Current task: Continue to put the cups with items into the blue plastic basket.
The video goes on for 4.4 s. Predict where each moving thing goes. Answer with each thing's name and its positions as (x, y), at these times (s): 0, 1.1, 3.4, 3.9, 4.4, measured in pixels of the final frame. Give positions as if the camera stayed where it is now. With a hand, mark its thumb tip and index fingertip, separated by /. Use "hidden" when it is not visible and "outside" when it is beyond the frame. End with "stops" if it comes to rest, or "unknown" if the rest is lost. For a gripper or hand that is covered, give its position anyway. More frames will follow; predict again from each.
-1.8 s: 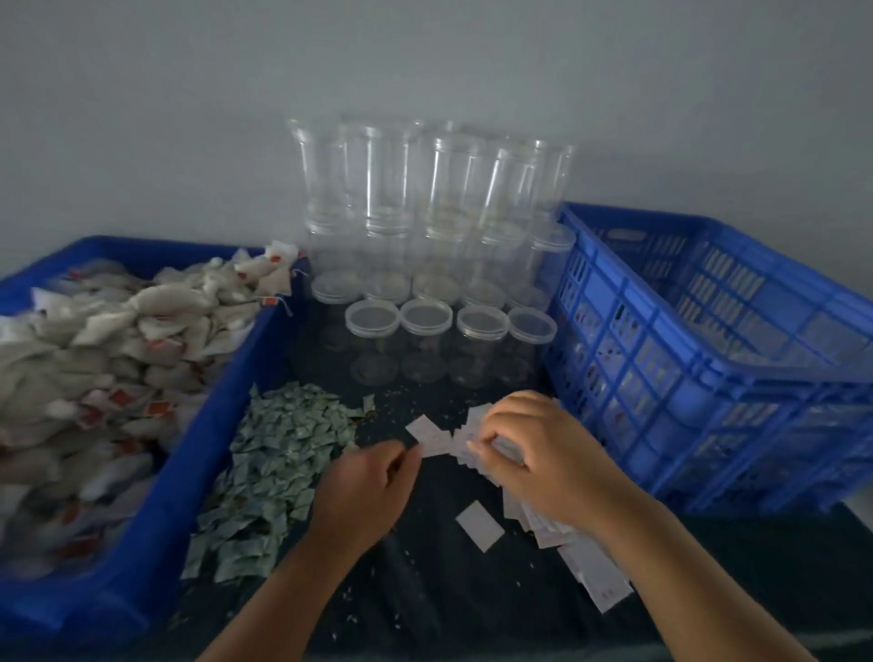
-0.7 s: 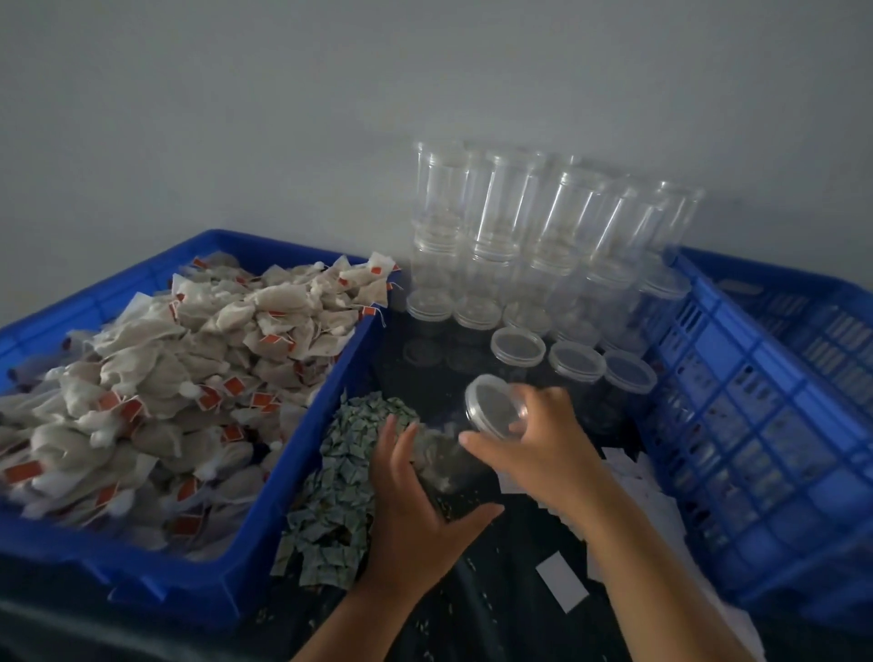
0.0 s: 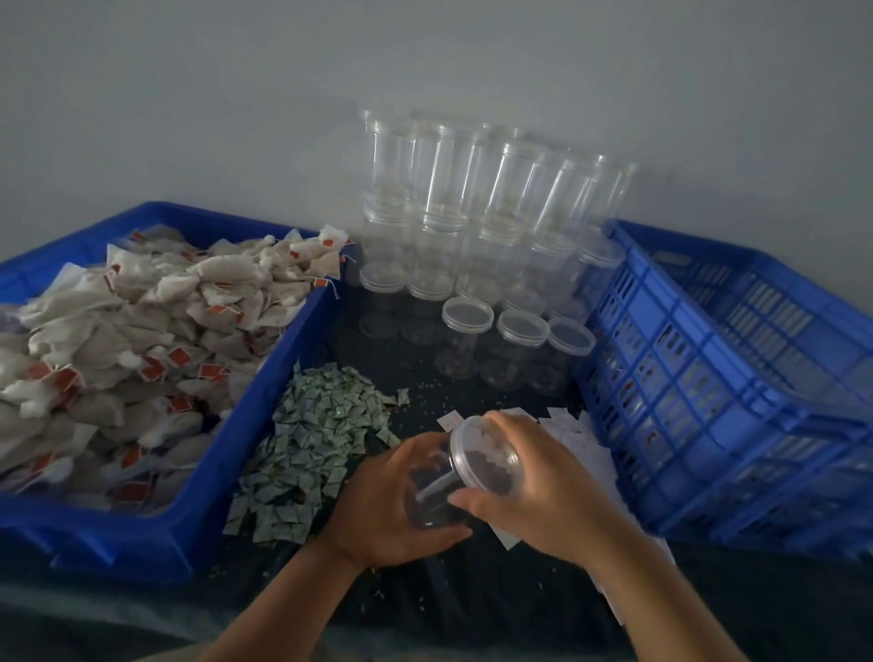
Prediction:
clear plastic cup: (439, 487) (418, 428) hidden hidden hidden
clear round lid: (486, 459) (535, 402) hidden (455, 474) (455, 474)
left hand: (470, 526)/(453, 438) (442, 468)/(400, 402) unknown
right hand: (454, 492)/(473, 435) (514, 437)/(557, 361) unknown

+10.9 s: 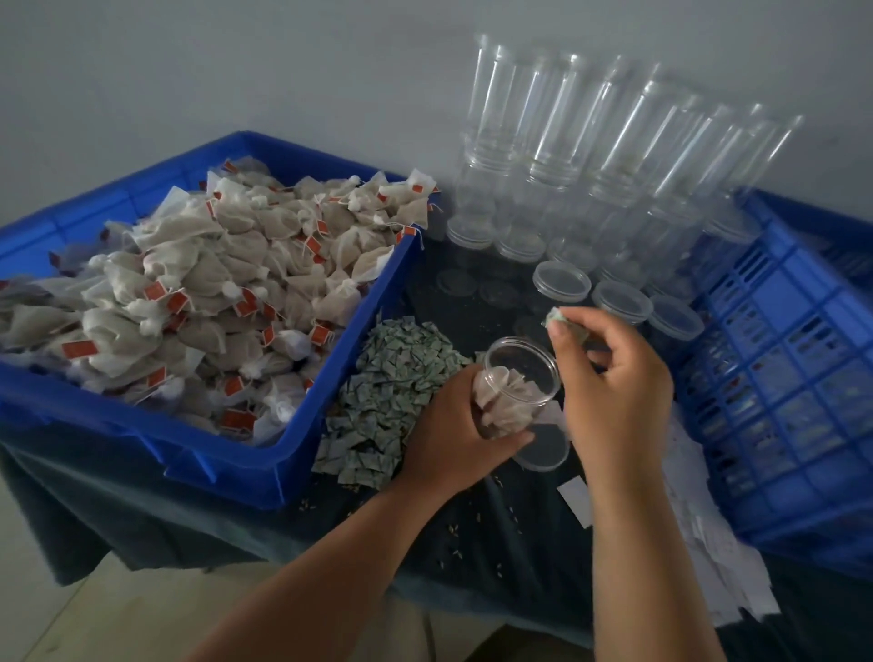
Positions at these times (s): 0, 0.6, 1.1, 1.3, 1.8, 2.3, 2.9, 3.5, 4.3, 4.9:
clear plastic cup: (513, 393) (513, 391) (518, 396) (513, 399) (491, 375) (504, 382) (514, 407) (509, 407) (513, 412) (515, 419)
clear round lid: (542, 446) (542, 446) (542, 446) (539, 446) (532, 444) (562, 459) (557, 396) (542, 385) (552, 404) (552, 399)
bunch of white tea bags: (509, 400) (510, 402) (514, 405) (505, 405) (486, 389) (498, 396) (506, 417) (504, 415) (508, 418) (510, 424)
white paper label: (577, 501) (587, 501) (607, 372) (541, 380) (512, 371) (526, 382) (551, 404) (542, 396) (555, 412) (555, 413)
left hand: (531, 432)/(504, 380) (535, 436)/(503, 370) (534, 444)/(503, 377) (540, 435)/(517, 374) (520, 417)/(484, 361) (527, 426)/(499, 364) (538, 445)/(514, 377) (523, 442)/(499, 367) (535, 447)/(511, 373) (535, 453)/(521, 393)
right hand: (560, 320)/(557, 312) (578, 506)/(591, 494) (599, 383)/(599, 361) (530, 394)/(516, 363) (508, 465)/(528, 436) (614, 449)/(602, 437) (531, 402)/(566, 365) (514, 396)/(539, 354) (537, 458)/(526, 343) (529, 436)/(509, 365)

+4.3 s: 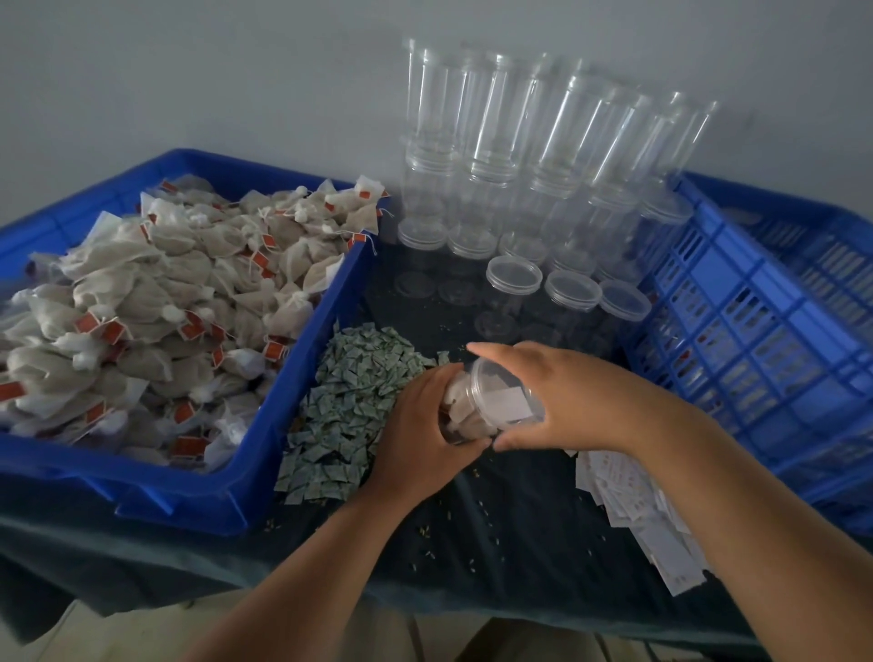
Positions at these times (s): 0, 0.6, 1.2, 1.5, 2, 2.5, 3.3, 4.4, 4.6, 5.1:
clear plastic cup: (469, 408) (472, 415) (473, 412) (479, 415) (479, 415) (461, 410) (814, 301) (745, 260) (722, 271) hidden
clear round lid: (503, 396) (503, 392) (506, 393) (515, 393) (512, 394) (483, 378) outside (761, 226) (734, 260) hidden
bunch of white tea bags: (465, 415) (468, 421) (470, 418) (475, 422) (476, 422) (458, 416) (803, 302) (740, 269) hidden hidden
white paper label: (505, 404) (504, 404) (508, 403) (515, 409) (515, 402) (615, 382) outside hidden hidden hidden
left hand: (493, 440)/(465, 370) (495, 446)/(476, 388) (501, 447)/(477, 380) (501, 454)/(475, 378) (502, 455)/(480, 384) (495, 438)/(482, 382) (813, 378)/(769, 242) outside/(849, 353) outside/(841, 347) outside/(849, 346)
right hand: (492, 451)/(473, 340) (483, 430)/(458, 363) (487, 437)/(452, 351) (496, 384)/(506, 347) (491, 408)/(482, 337) (463, 391)/(465, 353) (846, 321)/outside (737, 252)/(773, 211) (723, 279)/(734, 262) (762, 220)/(769, 232)

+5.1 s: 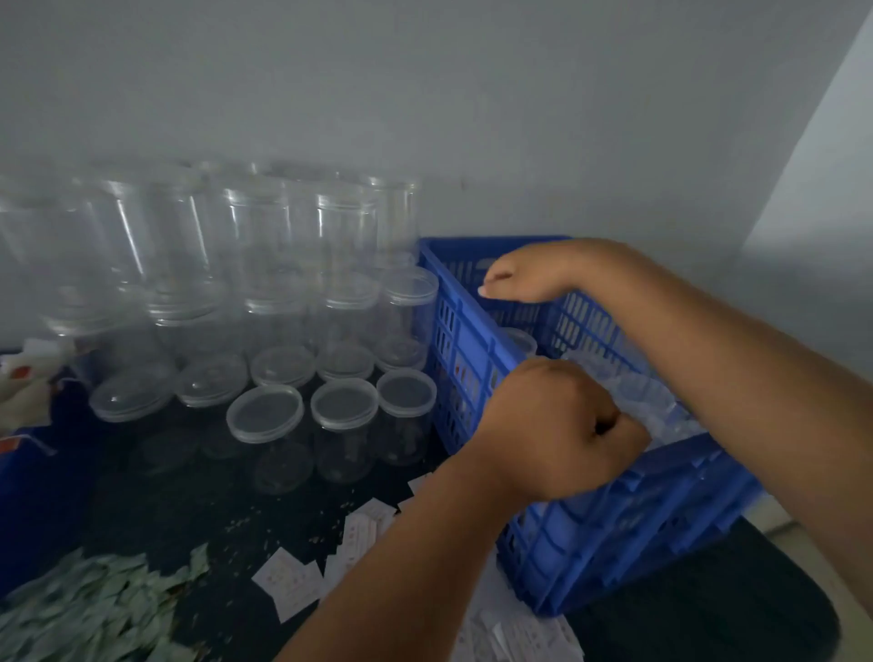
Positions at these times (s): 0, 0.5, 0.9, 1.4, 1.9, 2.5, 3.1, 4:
clear plastic cup: (277, 453) (277, 453) (277, 453) (277, 453) (237, 493) outside outside outside
clear round lid: (265, 412) (265, 412) (265, 412) (265, 412) (215, 450) outside outside (305, 623)
left hand: (608, 405)/(567, 439) (588, 461)/(596, 424) outside outside outside outside outside outside
right hand: (484, 285)/(495, 294) (598, 503)/(576, 494) outside (192, 465)/(240, 402) (187, 494)/(206, 428) outside/(216, 614) outside outside/(321, 586)

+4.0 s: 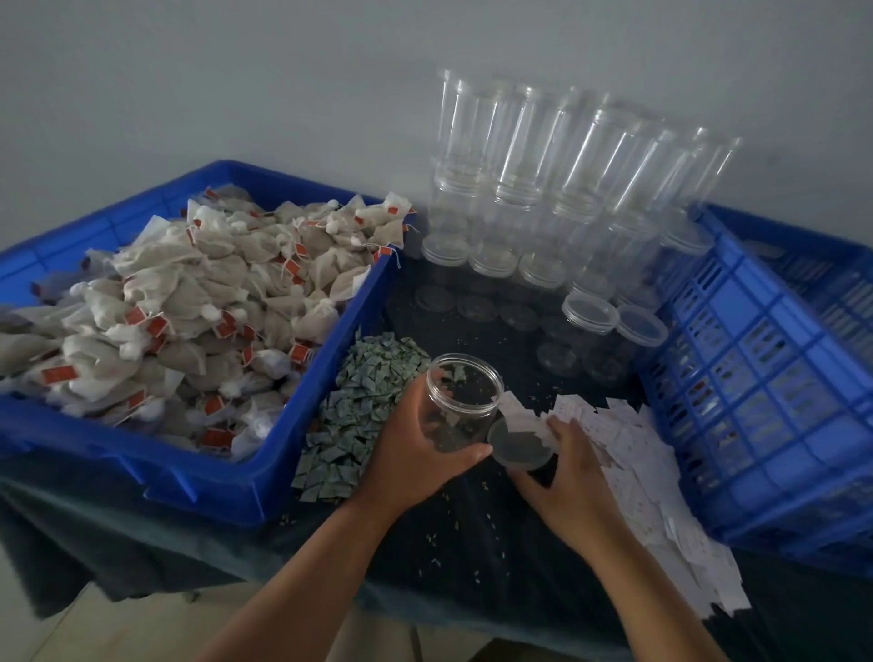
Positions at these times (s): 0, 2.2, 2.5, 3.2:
bunch of white tea bags: hidden (299, 293) (350, 253) (503, 346)
right hand: (505, 468)/(545, 422) (312, 293)/(307, 294) (355, 260)/(357, 259) (504, 345)/(486, 346)

